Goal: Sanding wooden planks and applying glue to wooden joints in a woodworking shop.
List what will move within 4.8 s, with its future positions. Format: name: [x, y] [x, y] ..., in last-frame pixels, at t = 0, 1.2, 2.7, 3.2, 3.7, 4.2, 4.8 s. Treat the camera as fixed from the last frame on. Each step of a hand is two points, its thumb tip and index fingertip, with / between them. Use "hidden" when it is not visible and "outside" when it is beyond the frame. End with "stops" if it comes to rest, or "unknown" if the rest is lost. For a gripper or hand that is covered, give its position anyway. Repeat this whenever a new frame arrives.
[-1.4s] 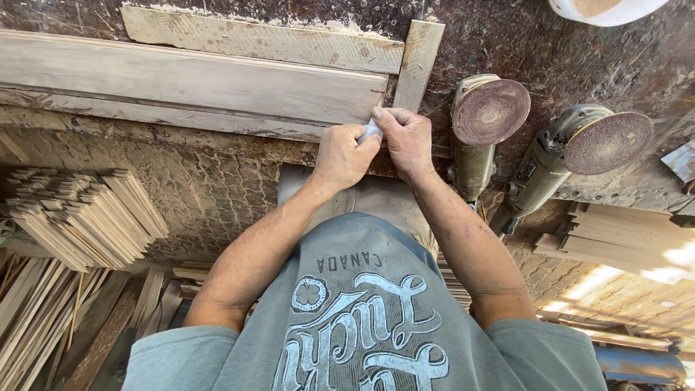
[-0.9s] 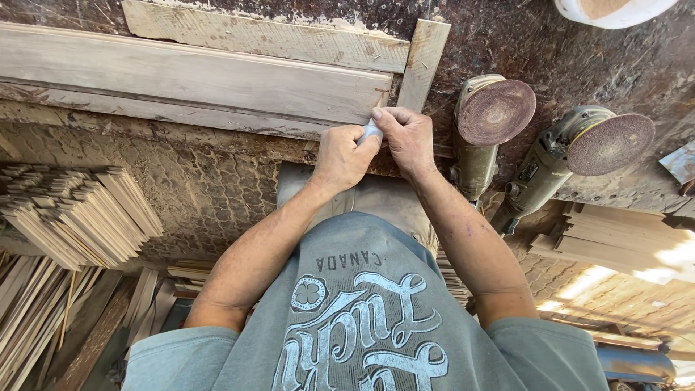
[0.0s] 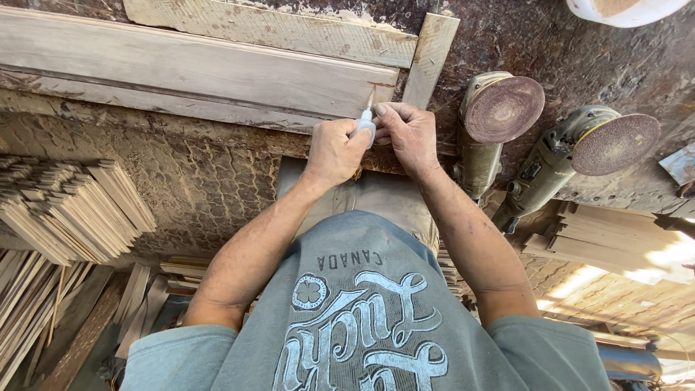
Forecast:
small white glue bottle: [365, 125] [384, 126] [359, 135] [641, 189] [617, 176] stops
olive disc sander with yellow-rimmed pad: [483, 148] [483, 148] [483, 148] [483, 148] [484, 130] [345, 163] [190, 129]
left hand: [367, 132]/[357, 150] [384, 131]/[372, 151] [357, 152]/[352, 156] [371, 194]/[354, 192] [397, 214]/[386, 205] [330, 240]/[334, 212] [233, 215]/[219, 192]
right hand: [380, 108]/[379, 109] [394, 109]/[391, 109] [351, 144]/[360, 128] [622, 176]/[656, 180] [451, 158]/[505, 136] [323, 198]/[326, 158] [162, 175]/[174, 142]

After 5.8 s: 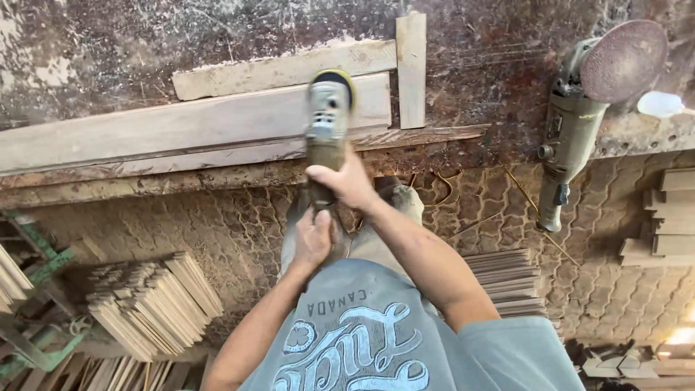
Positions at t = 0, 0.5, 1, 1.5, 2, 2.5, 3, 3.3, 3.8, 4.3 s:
olive disc sander with yellow-rimmed pad: [327, 139] [286, 155] [301, 164] [253, 178] [333, 156] [95, 173] outside [86, 180] outside [198, 170]
left hand: [329, 214]/[334, 226] [306, 221]/[309, 222] [306, 232]/[307, 244] [268, 241]/[278, 249] [302, 222]/[302, 229] [127, 228]/[145, 238] outside/[37, 248] [92, 235]/[113, 237] outside/[40, 256] [204, 231]/[213, 238]
right hand: [306, 176]/[319, 145] [271, 190]/[288, 158] [284, 196]/[300, 168] [231, 213]/[247, 185] [321, 168]/[326, 164] [68, 203]/[77, 190] outside [74, 204]/[87, 194] outside [165, 194]/[179, 178]

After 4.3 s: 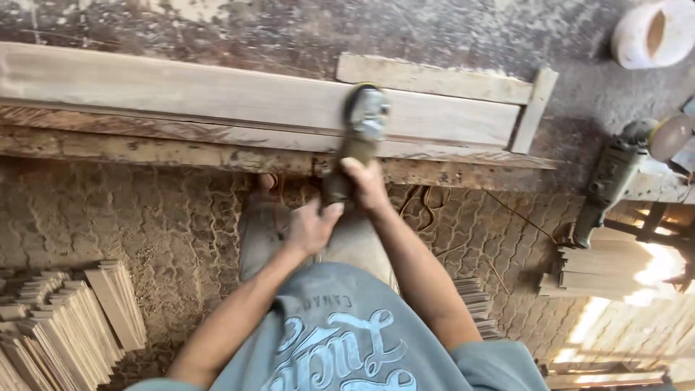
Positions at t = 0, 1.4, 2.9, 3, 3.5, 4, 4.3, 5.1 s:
olive disc sander with yellow-rimmed pad: [359, 143] [10, 136] [36, 158] [99, 159] [413, 175] [397, 172] [141, 150] [370, 158]
left hand: [341, 208]/[329, 220] [44, 211]/[77, 235] [69, 233]/[97, 247] [115, 234]/[138, 253] [387, 229]/[366, 233] [366, 223]/[353, 222] [165, 216]/[186, 236] [366, 222]/[356, 245]
right hand: [329, 161]/[332, 148] outside [1, 199]/[29, 172] [62, 198]/[87, 174] [385, 185]/[388, 178] [382, 172]/[378, 181] [112, 186]/[115, 169] [355, 180]/[357, 164]

